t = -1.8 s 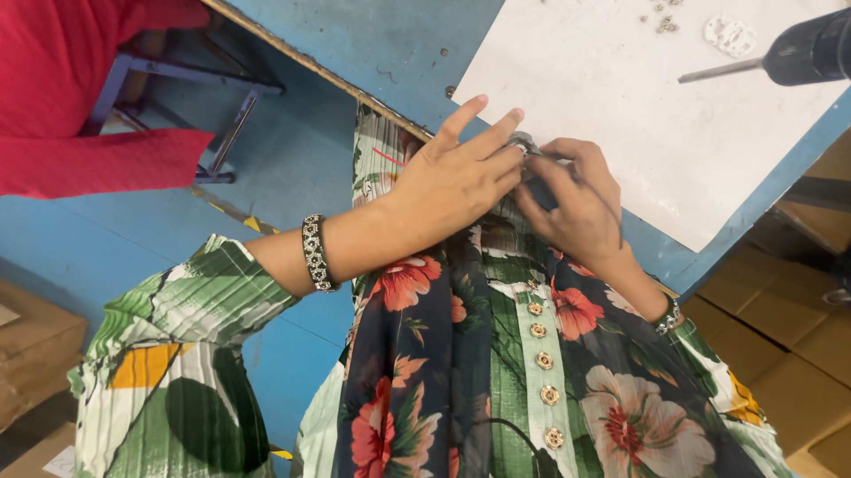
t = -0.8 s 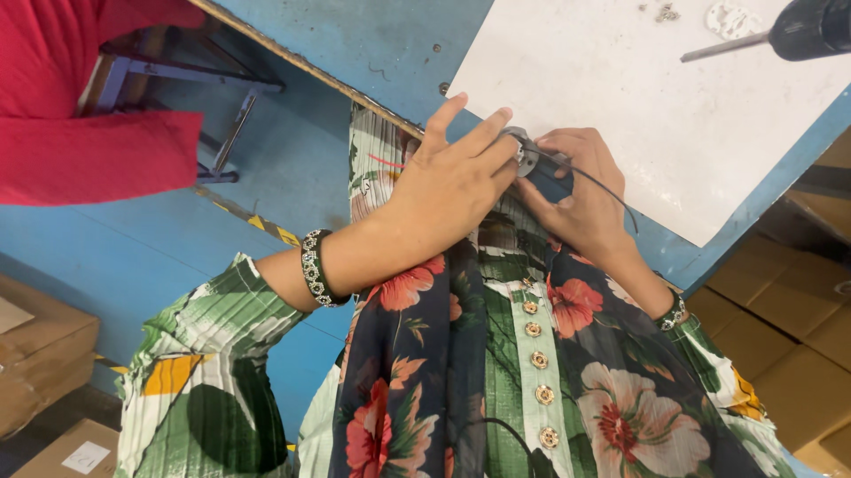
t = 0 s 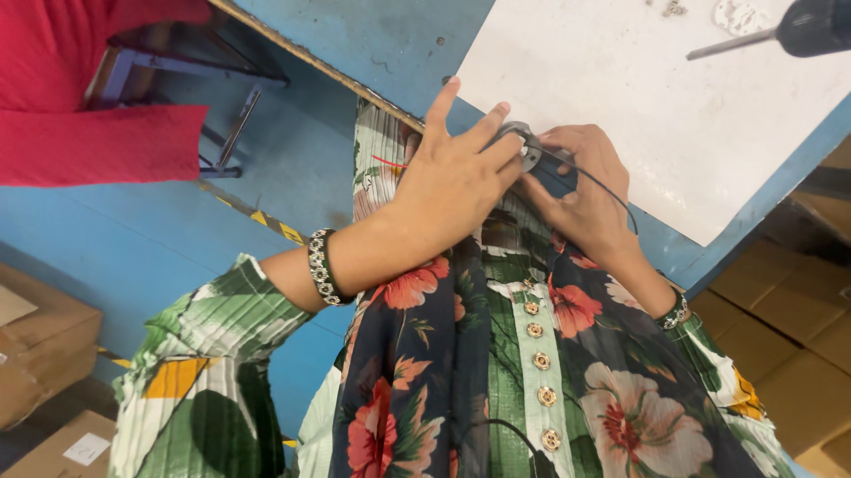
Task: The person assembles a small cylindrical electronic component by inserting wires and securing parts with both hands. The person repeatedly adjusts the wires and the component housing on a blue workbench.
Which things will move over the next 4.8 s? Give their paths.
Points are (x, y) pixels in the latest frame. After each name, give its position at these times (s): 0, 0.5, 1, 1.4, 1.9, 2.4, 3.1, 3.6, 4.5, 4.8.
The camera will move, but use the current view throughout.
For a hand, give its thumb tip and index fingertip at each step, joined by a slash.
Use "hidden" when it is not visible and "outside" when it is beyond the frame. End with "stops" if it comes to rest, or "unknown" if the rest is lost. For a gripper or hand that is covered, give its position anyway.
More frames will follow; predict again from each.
left hand: (503, 175)/(512, 161) (489, 161)/(508, 156) (491, 161)/(498, 150) (498, 172)/(506, 149) (510, 147)/(514, 141) (508, 150)/(517, 139) (503, 176)/(510, 141) (495, 157)/(507, 145) (492, 155)/(495, 152) (491, 154)/(497, 151)
right hand: (520, 170)/(546, 136) (524, 171)/(546, 140) (525, 173)/(531, 152) (526, 170)/(536, 145) (541, 124)/(540, 119) (548, 124)/(549, 120) (524, 166)/(557, 114) (515, 165)/(530, 109) (508, 168)/(529, 124) (508, 166)/(531, 124)

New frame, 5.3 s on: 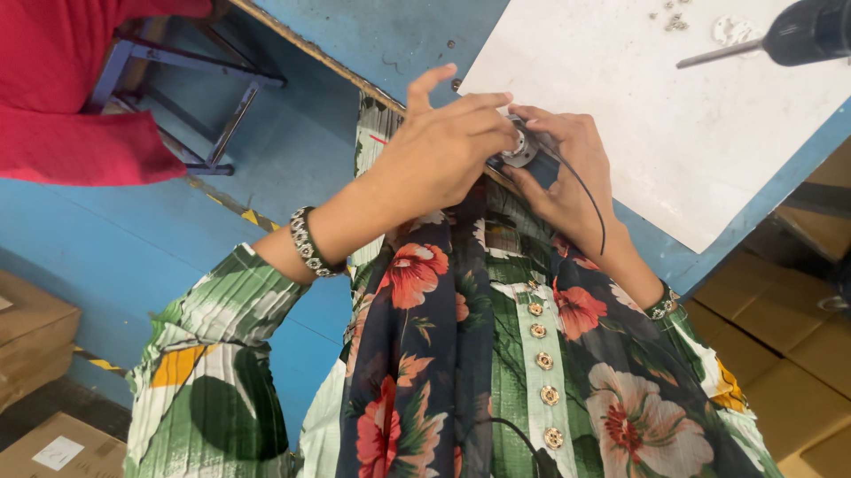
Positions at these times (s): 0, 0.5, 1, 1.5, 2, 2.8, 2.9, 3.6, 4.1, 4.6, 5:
left hand: (485, 146)/(506, 150) (495, 191)/(512, 158) (496, 180)/(512, 150) (489, 174)/(502, 157) (497, 162)/(504, 153) (490, 183)/(503, 141) (493, 177)/(500, 143) (496, 165)/(505, 142) (498, 146)/(495, 141) (496, 176)/(504, 145) (500, 171)/(512, 141)
right hand: (508, 168)/(533, 124) (512, 167)/(535, 124) (513, 168)/(534, 124) (505, 169)/(531, 124) (508, 167)/(530, 122) (513, 169)/(522, 141) (513, 165)/(522, 141) (521, 163)/(531, 143) (521, 165)/(533, 140) (517, 163)/(548, 129) (517, 163)/(549, 127)

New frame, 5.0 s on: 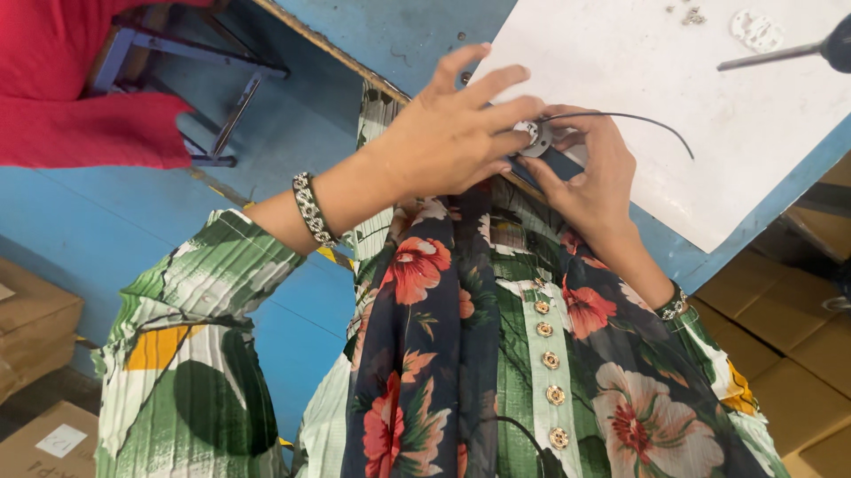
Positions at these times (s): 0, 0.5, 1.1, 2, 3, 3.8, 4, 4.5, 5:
grey round metal housing: (533, 134) (531, 134) (525, 133) (513, 134) (519, 148) (535, 137) (534, 132) (536, 132) (542, 129)
white LED disc with red and black wires: (527, 131) (524, 131) (518, 132) (515, 132) (519, 148) (535, 138) (534, 133) (536, 132) (541, 127)
left hand: (506, 167)/(519, 137) (498, 186)/(515, 133) (491, 180)/(501, 141) (494, 181)/(510, 141) (500, 191)/(498, 163) (505, 182)/(514, 152) (513, 158)/(519, 137) (537, 127)/(541, 78) (537, 116)/(535, 89)
right hand: (523, 159)/(556, 123) (521, 159)/(555, 124) (520, 156)/(553, 125) (522, 161)/(547, 131) (516, 177)/(534, 133) (527, 164)/(554, 123) (526, 165)/(553, 121) (545, 172)/(611, 145) (527, 164)/(548, 141)

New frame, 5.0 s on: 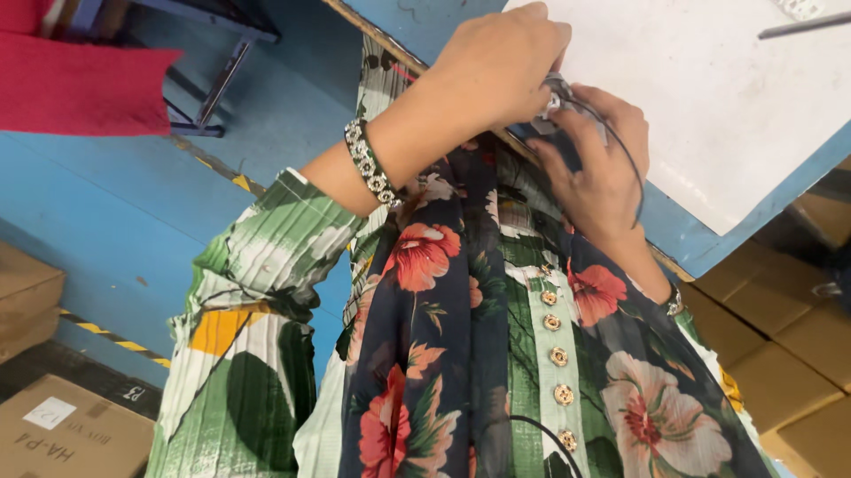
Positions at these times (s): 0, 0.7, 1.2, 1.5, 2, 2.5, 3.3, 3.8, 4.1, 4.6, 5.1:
white LED disc with red and black wires: (549, 101) (548, 100) (547, 103) (547, 104) (550, 103) (551, 102) (555, 108) (549, 106) (543, 104) (549, 104) (567, 103)
left hand: (545, 90)/(545, 59) (536, 95)/(533, 70) (542, 85)/(538, 64) (544, 87)/(536, 61) (541, 95)/(535, 67) (547, 86)/(547, 54) (522, 125)/(528, 116) (529, 126)/(540, 116) (514, 125)/(516, 94) (552, 98)/(548, 85) (577, 65)/(569, 61)
right hand: (533, 140)/(557, 116) (543, 140)/(553, 116) (542, 139)/(553, 119) (542, 138)/(553, 118) (543, 135)/(559, 116) (546, 130)/(565, 110) (545, 140)/(577, 108) (543, 136)/(579, 108) (545, 126)/(582, 71) (533, 123)/(556, 68) (542, 124)/(571, 83)

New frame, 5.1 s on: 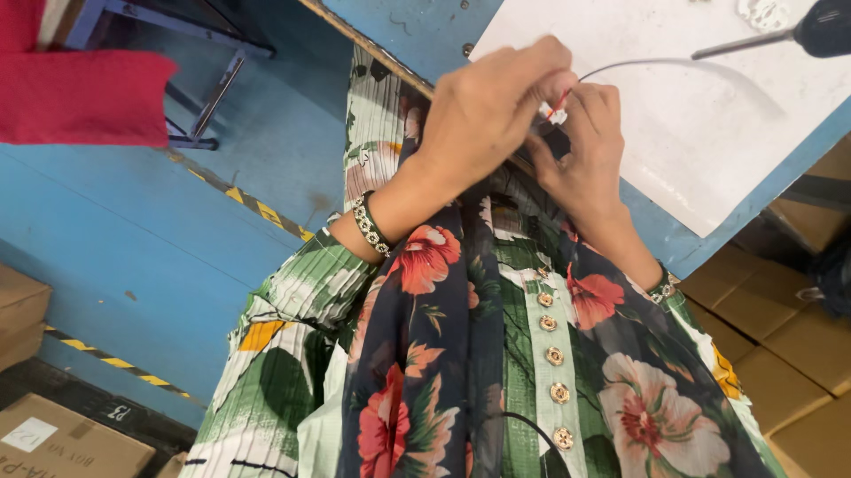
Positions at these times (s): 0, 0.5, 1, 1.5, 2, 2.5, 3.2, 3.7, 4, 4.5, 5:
white LED disc with red and black wires: (553, 113) (550, 90) (553, 89) (564, 89) (561, 109) (559, 119) (557, 125) (549, 135) (549, 138) (544, 147) (540, 148)
left hand: (561, 77)/(554, 72) (521, 33)/(521, 40) (506, 33)/(518, 50) (504, 50)/(518, 69) (535, 99)/(555, 96) (539, 113)/(555, 105) (536, 120)/(554, 105) (534, 134)/(545, 121) (532, 133)/(543, 124) (525, 144)/(526, 137) (520, 136)/(533, 134)
right hand: (530, 134)/(557, 95) (572, 118)/(586, 89) (551, 103)/(557, 76) (562, 107)/(572, 94) (565, 125)/(567, 113) (564, 136)/(567, 123) (571, 133)/(566, 126) (568, 143)/(562, 137) (565, 148)/(562, 137) (559, 153)/(561, 146) (560, 161)/(558, 147)

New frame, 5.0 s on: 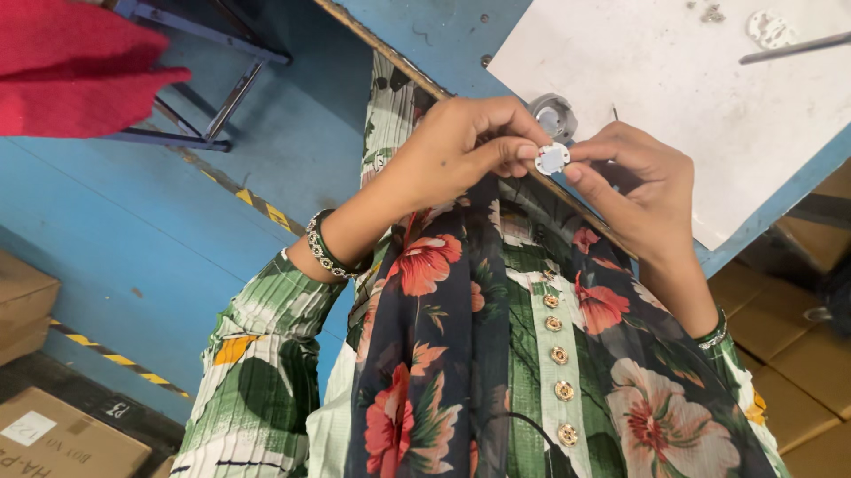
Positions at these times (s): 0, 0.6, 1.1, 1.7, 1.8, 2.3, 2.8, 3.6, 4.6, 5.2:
white LED disc with red and black wires: (552, 158) (553, 167) (551, 159) (543, 119) (544, 117) (544, 117) (541, 115) hidden (538, 120) (535, 119)
left hand: (532, 145)/(545, 144) (535, 160)/(541, 158) (527, 152)/(533, 147) (514, 127)/(512, 121) (520, 125)/(514, 119) (534, 127)/(524, 117) (530, 130)/(524, 121) (518, 130)/(512, 125) (509, 134)/(519, 125) (501, 131)/(517, 129)
right hand: (571, 171)/(569, 157) (572, 176)/(569, 165) (590, 162)/(569, 151) (599, 117)/(558, 116) (596, 115)/(558, 115) (573, 126)/(576, 121) (575, 127)/(559, 116) (569, 125)/(557, 117) (558, 149)/(573, 116) (527, 153)/(537, 95)

